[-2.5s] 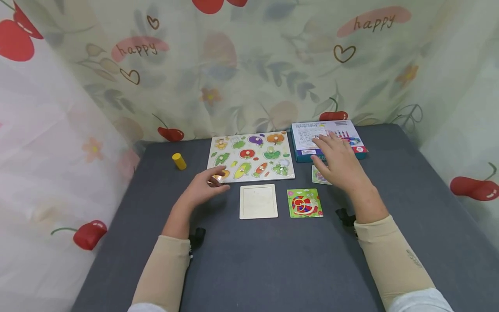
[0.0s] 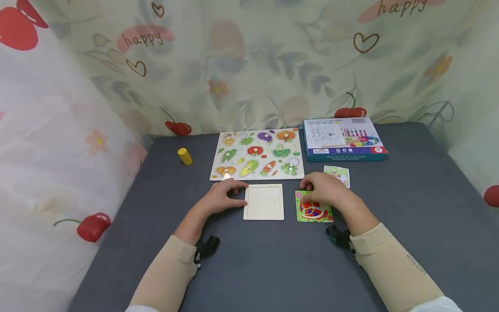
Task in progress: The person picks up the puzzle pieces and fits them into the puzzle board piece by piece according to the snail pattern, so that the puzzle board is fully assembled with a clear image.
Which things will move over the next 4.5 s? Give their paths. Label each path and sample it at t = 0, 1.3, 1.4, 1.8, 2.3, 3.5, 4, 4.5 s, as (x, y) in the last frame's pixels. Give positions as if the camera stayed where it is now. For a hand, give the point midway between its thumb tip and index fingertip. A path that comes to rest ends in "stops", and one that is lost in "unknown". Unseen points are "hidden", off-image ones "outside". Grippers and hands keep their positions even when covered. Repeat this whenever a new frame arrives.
green corner puzzle piece with pink flower: (299, 195) (299, 194) (299, 194) (299, 193) (306, 180) (288, 167) (267, 174) (253, 176)
right hand: (299, 195) (297, 195) (297, 195) (298, 194) (304, 180) (288, 168) (267, 174) (254, 177)

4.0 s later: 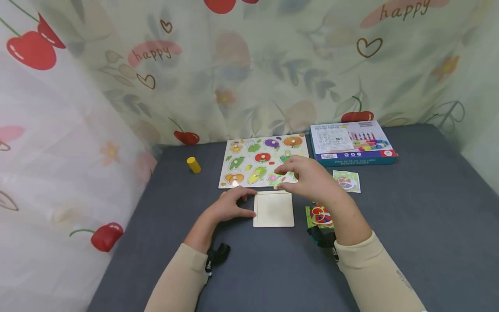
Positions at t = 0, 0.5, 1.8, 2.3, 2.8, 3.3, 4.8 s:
green corner puzzle piece with pink flower: (275, 179) (262, 183) (261, 191) (260, 194) (259, 199) stops
right hand: (276, 180) (262, 183) (262, 189) (261, 193) (260, 198) (260, 197) (267, 186)

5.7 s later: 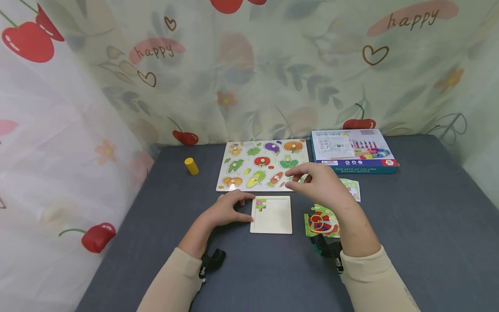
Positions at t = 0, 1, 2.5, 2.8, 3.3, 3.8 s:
green edge puzzle piece with red patch: (320, 208) (320, 208) (319, 208) (319, 205) (317, 197) (314, 183)
right hand: (285, 180) (319, 185) (316, 206) (315, 203) (315, 196) (311, 183)

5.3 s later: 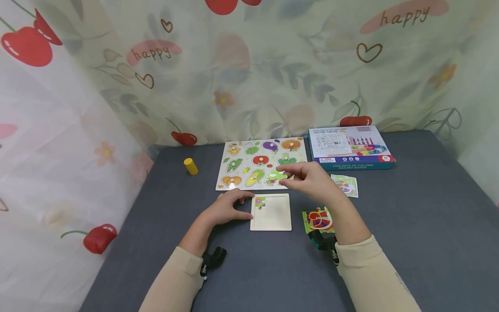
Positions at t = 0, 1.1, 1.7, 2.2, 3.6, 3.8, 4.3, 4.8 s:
green edge puzzle piece with red patch: (277, 176) (268, 191) (268, 199) stops
right hand: (278, 175) (268, 190) (269, 196) (269, 197) (270, 201) (269, 200) (271, 195) (274, 189)

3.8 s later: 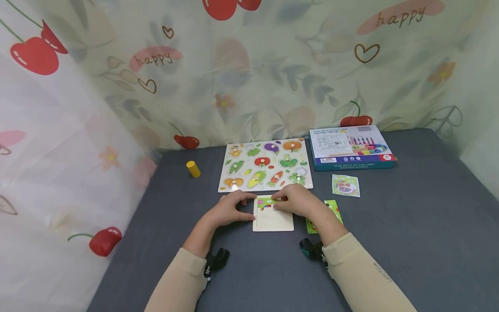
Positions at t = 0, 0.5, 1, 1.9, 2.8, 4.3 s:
right hand: (271, 201) (272, 195) (275, 190) (305, 182) (326, 198) (328, 203)

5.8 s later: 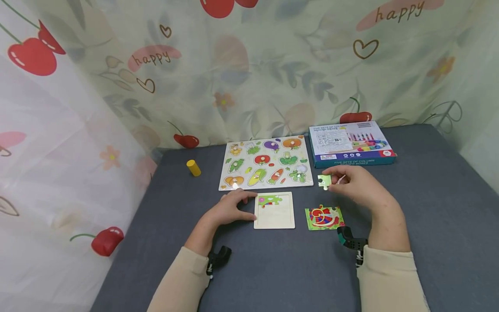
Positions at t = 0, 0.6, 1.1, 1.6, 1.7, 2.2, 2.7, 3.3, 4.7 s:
green corner puzzle piece: (325, 181) (304, 177) (292, 178) (283, 183) (282, 185) (283, 193) (285, 197) stops
right hand: (322, 180) (302, 177) (291, 177) (281, 183) (281, 184) (283, 191) (283, 195) (284, 197) (280, 193)

